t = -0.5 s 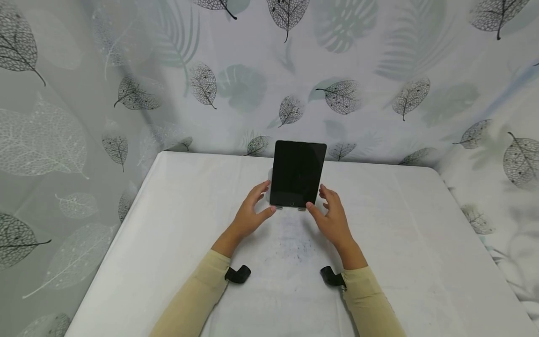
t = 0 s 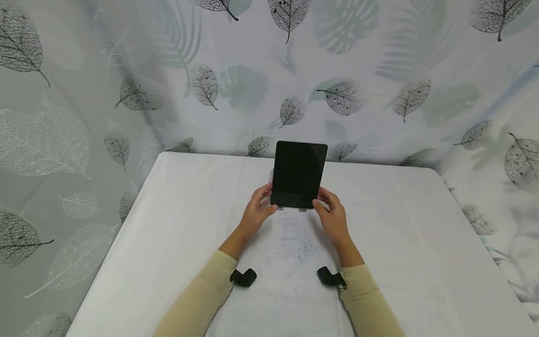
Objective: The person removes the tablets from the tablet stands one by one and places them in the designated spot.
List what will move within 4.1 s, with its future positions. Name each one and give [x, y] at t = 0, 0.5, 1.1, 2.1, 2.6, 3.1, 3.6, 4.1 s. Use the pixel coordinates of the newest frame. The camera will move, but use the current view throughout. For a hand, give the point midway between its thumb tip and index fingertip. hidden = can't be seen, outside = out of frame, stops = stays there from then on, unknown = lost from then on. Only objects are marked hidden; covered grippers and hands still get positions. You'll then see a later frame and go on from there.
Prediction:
black tablet: [298, 175] [299, 175] [298, 175] [309, 169] [326, 168] [351, 180] [349, 194] [348, 196]
left hand: [276, 195] [279, 190] [278, 191] [292, 190] [307, 192] [334, 204] [334, 210] [331, 209]
right hand: [319, 194] [318, 194] [316, 195] [331, 188] [349, 183] [374, 193] [372, 204] [372, 208]

